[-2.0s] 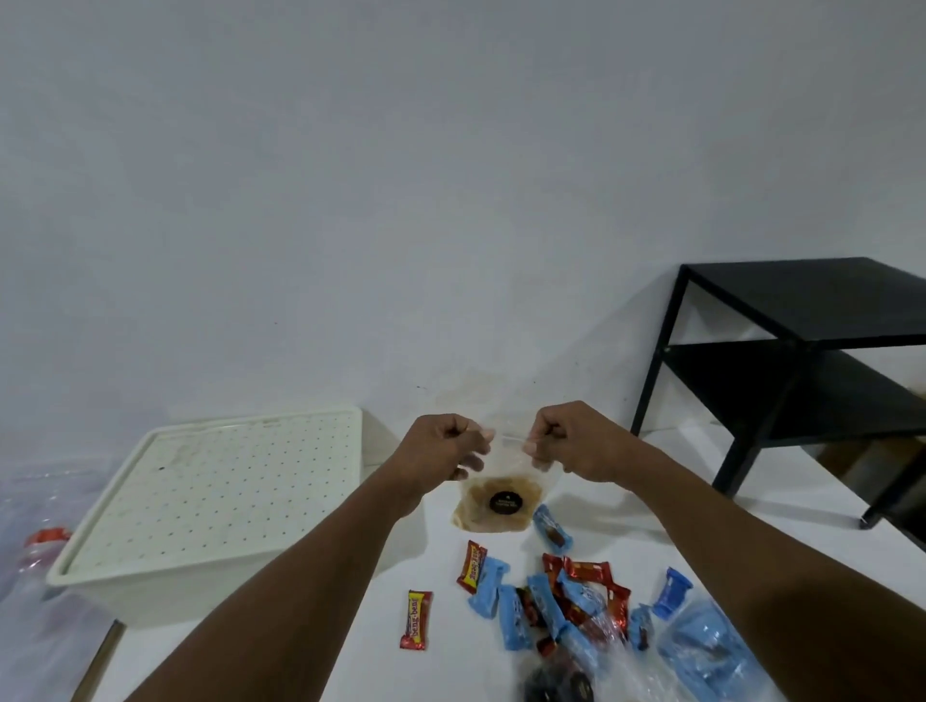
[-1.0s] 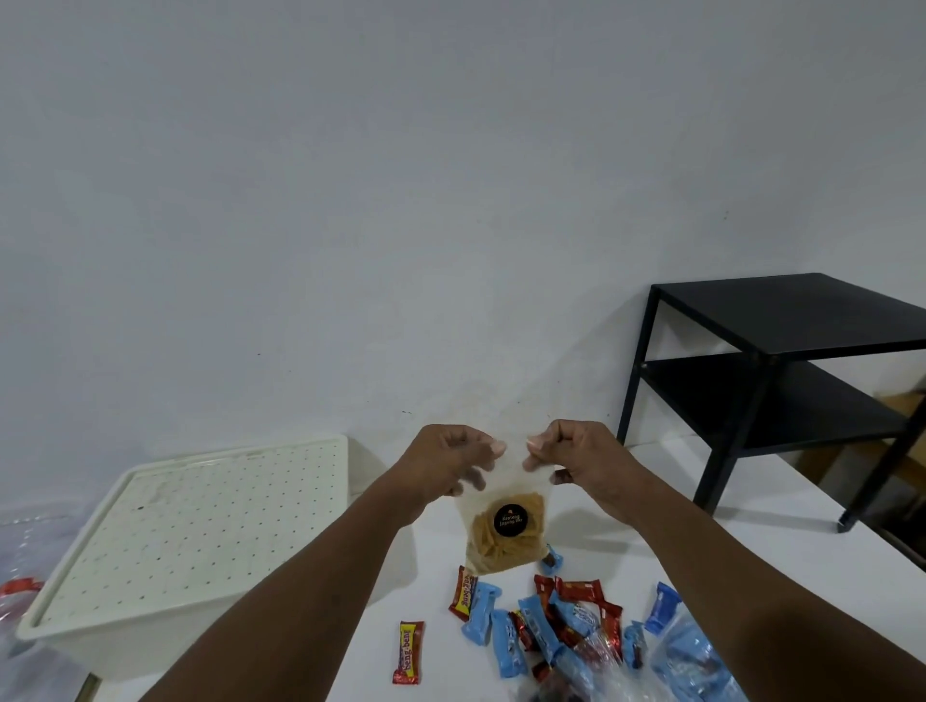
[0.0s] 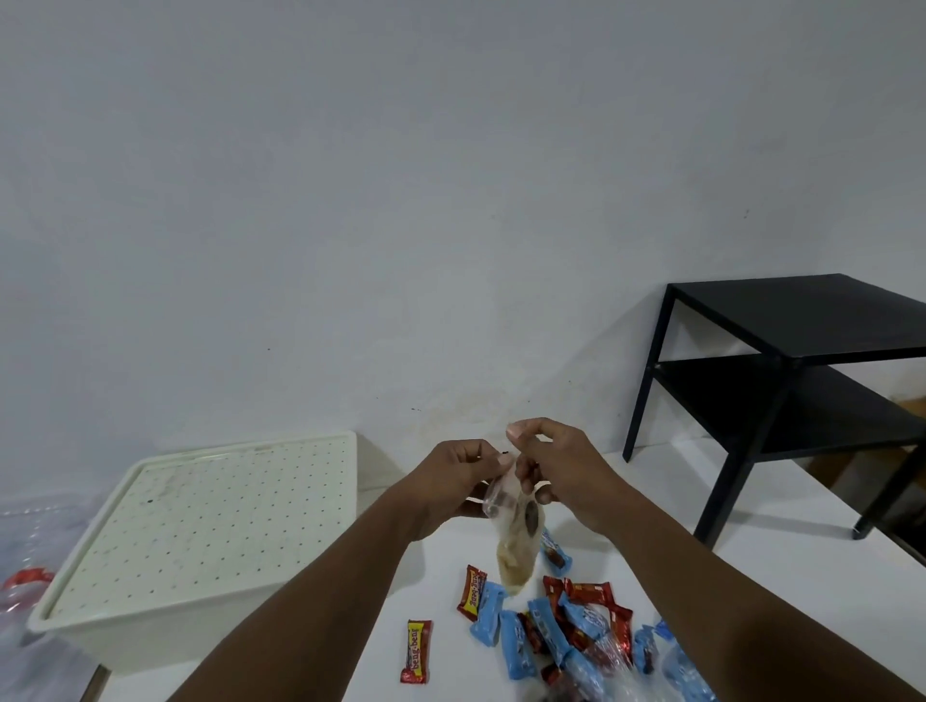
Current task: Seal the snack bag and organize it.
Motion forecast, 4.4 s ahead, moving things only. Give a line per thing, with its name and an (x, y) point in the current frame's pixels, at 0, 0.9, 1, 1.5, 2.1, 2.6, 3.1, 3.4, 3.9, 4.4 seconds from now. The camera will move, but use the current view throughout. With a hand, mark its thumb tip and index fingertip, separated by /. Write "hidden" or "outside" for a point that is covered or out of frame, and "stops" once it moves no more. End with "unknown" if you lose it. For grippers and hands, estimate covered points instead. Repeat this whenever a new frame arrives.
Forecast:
clear bag of orange-brown snacks: (518, 524) (514, 511) (518, 510) (530, 496) (494, 464) (489, 439) (499, 485) stops
left hand: (513, 454)/(506, 475) (502, 465)/(498, 478) (503, 466)/(499, 477) (506, 462)/(507, 473) (465, 456)/(464, 470) (458, 442)/(444, 429) (517, 589)/(516, 578) (562, 676)/(561, 666) outside/(610, 701) (618, 670)/(594, 657)
right hand: (508, 429)/(506, 435) (540, 445)/(530, 441) (542, 447)/(531, 442) (542, 463)/(544, 447) (514, 469)/(515, 472) (508, 450)/(509, 445) (556, 564)/(551, 563) (620, 657)/(614, 649) outside/(682, 701) outside/(652, 694)

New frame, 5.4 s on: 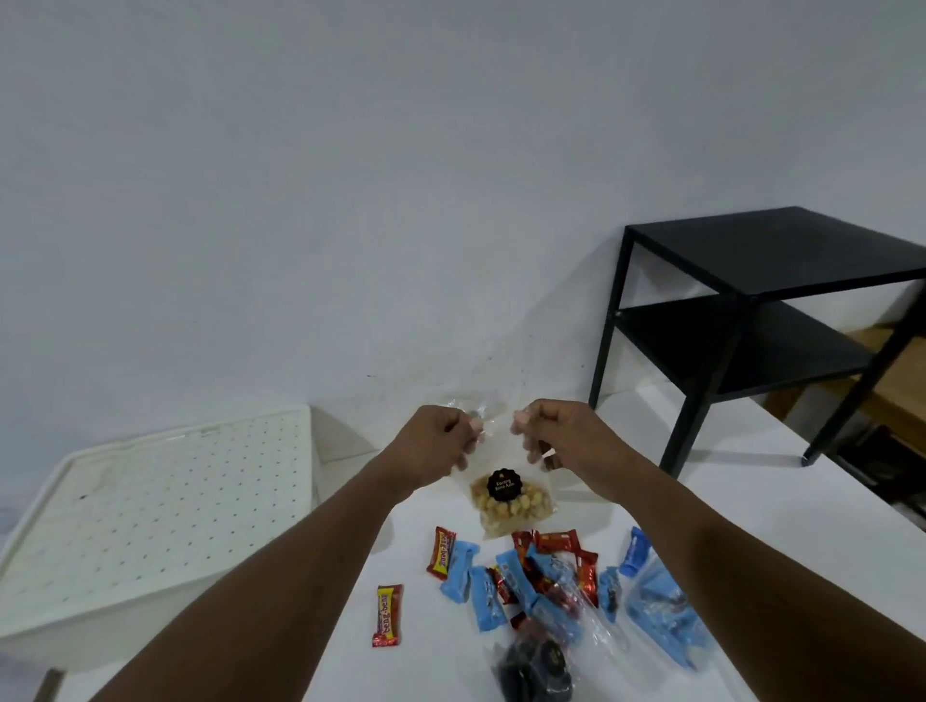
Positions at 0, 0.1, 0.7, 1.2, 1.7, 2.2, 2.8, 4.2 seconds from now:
clear bag of pale nuts: (506, 485) (505, 473) (498, 474) (486, 476) (467, 472) (490, 479) (472, 488) (474, 484)
left hand: (479, 419)/(476, 449) (483, 415)/(475, 439) (470, 424)/(467, 433) (454, 418)/(457, 433) (450, 428)/(434, 445) (464, 440)/(471, 462) (480, 454)/(482, 466) (457, 436)/(465, 443)
right hand: (518, 415)/(514, 434) (517, 412)/(514, 428) (500, 412)/(504, 431) (487, 415)/(491, 424) (505, 405)/(498, 416) (486, 409)/(483, 419) (476, 431)/(476, 429) (486, 434)/(488, 440)

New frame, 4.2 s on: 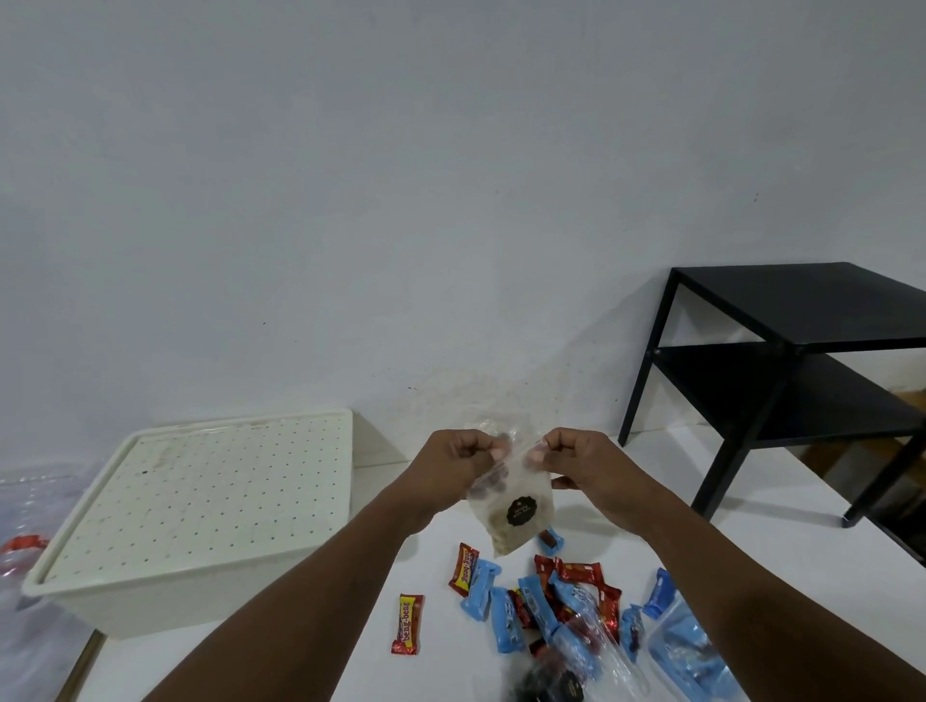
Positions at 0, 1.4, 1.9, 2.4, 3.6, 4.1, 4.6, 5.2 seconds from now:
clear bag of pale nuts: (515, 499) (504, 499) (497, 498) (497, 506) (502, 499) (511, 514) (505, 514) (515, 497)
left hand: (503, 451)/(509, 459) (493, 434)/(499, 447) (499, 439)/(496, 443) (502, 448)/(502, 455) (489, 424)/(501, 452) (492, 462)/(511, 469) (506, 460)/(511, 484) (514, 485)/(511, 488)
right hand: (530, 452)/(532, 459) (516, 440)/(514, 453) (523, 437)/(516, 449) (526, 442)/(520, 457) (509, 440)/(510, 454) (506, 453)/(506, 445) (517, 456)/(518, 432) (537, 449)/(537, 426)

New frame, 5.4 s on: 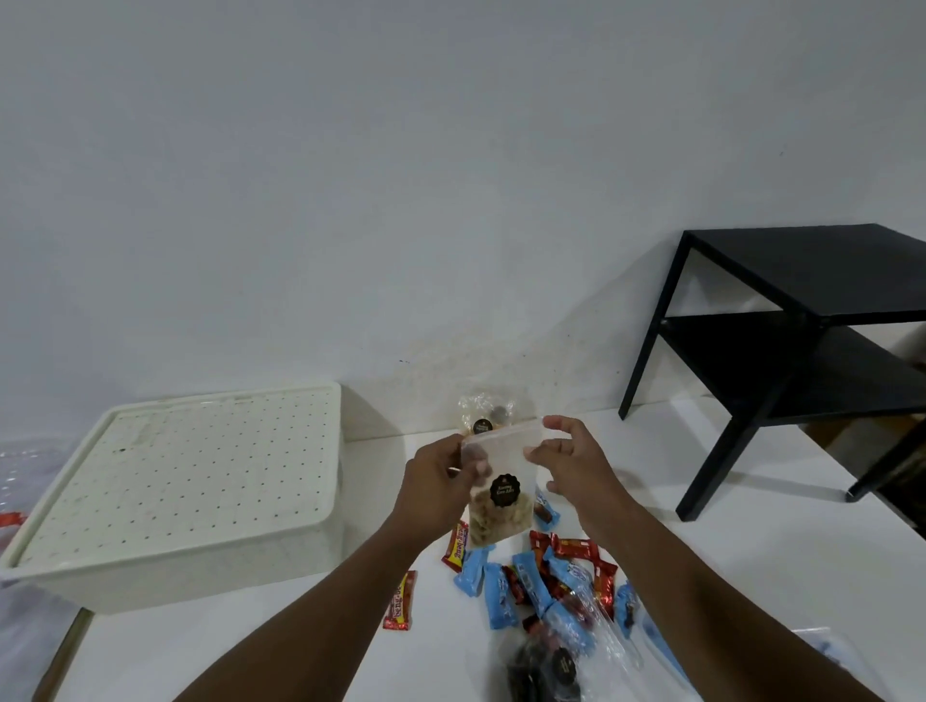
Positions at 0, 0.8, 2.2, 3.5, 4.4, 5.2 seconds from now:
clear bag of pale nuts: (501, 486) (487, 435) (497, 459) stops
clear bag of dark snacks: (544, 666) (544, 666) outside (513, 480) (498, 491) (480, 511)
left hand: (483, 460)/(486, 466) (465, 428)/(460, 432) (565, 663)/(557, 660) (492, 420)/(483, 430) (476, 415)/(475, 431) (493, 441)/(486, 458)
right hand: (526, 445)/(540, 420) (510, 441)/(502, 430) (593, 683)/(593, 673) (540, 415)/(540, 436) (503, 418)/(515, 433) (522, 443)/(534, 460)

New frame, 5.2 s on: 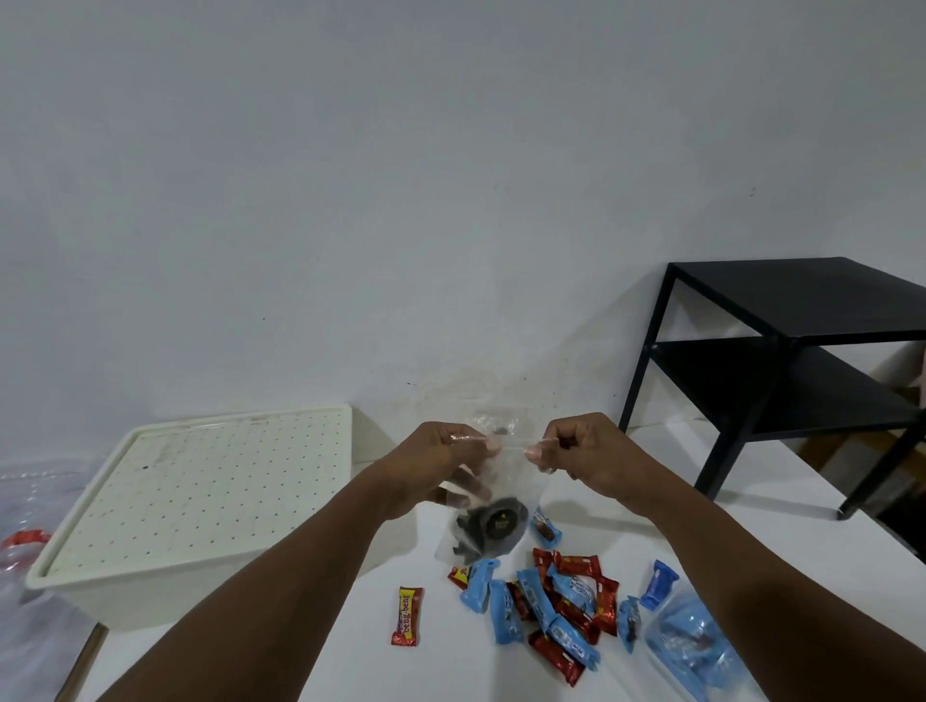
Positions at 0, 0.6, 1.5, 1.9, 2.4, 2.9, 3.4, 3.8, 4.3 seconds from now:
clear bag of dark snacks: (489, 511) (515, 523) (525, 522) (518, 533) (522, 519) (522, 517) (527, 495) (546, 462) (540, 463)
left hand: (500, 447)/(494, 462) (514, 460)/(495, 475) (525, 471)/(523, 483) (509, 467)/(512, 489) (511, 466)/(508, 484) (502, 484)/(501, 484) (507, 446)/(501, 446) (525, 436)/(521, 422) (517, 440)/(511, 416)
right hand: (525, 449)/(537, 464) (534, 452)/(537, 457) (535, 444)/(532, 446) (527, 460)/(528, 451) (541, 460)/(537, 451) (557, 453)/(563, 445) (557, 474)/(550, 463) (559, 434)/(553, 426) (550, 429)/(547, 419)

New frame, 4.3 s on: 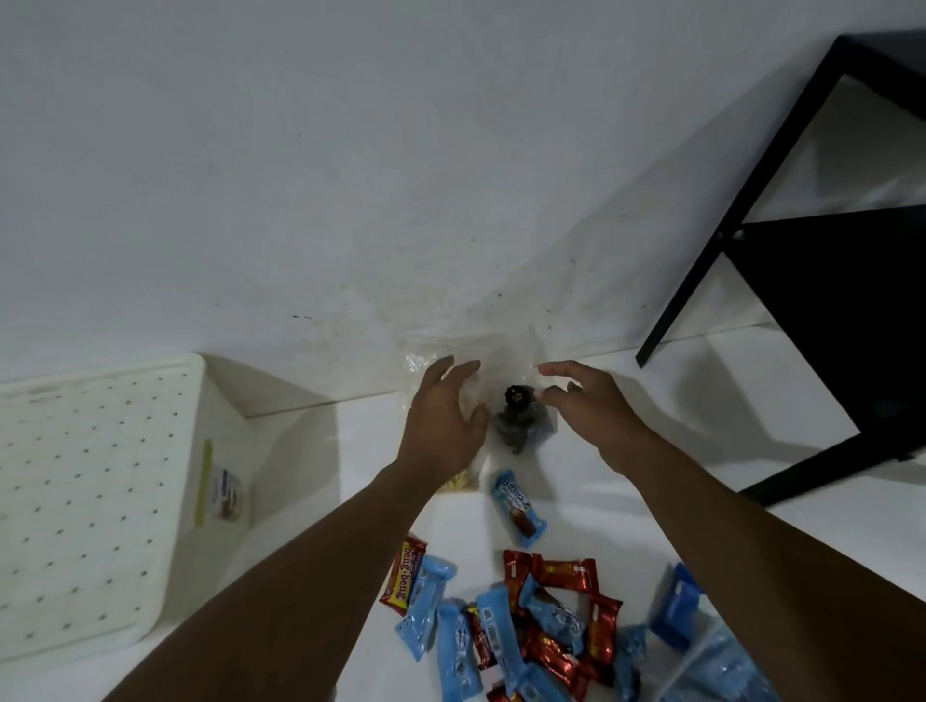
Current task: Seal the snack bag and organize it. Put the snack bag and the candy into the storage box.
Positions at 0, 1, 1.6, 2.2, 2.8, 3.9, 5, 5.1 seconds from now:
white perforated box lid: (75, 504) (75, 504) (75, 504) (64, 491) outside outside outside outside
left hand: (482, 408)/(475, 364) outside/(118, 696) outside outside outside outside outside/(226, 657) outside/(282, 607)
right hand: (537, 387)/(535, 366) outside/(277, 647) outside/(32, 614) outside/(114, 514) outside/(80, 509) outside (341, 696)/(376, 626) (403, 644)/(429, 589)

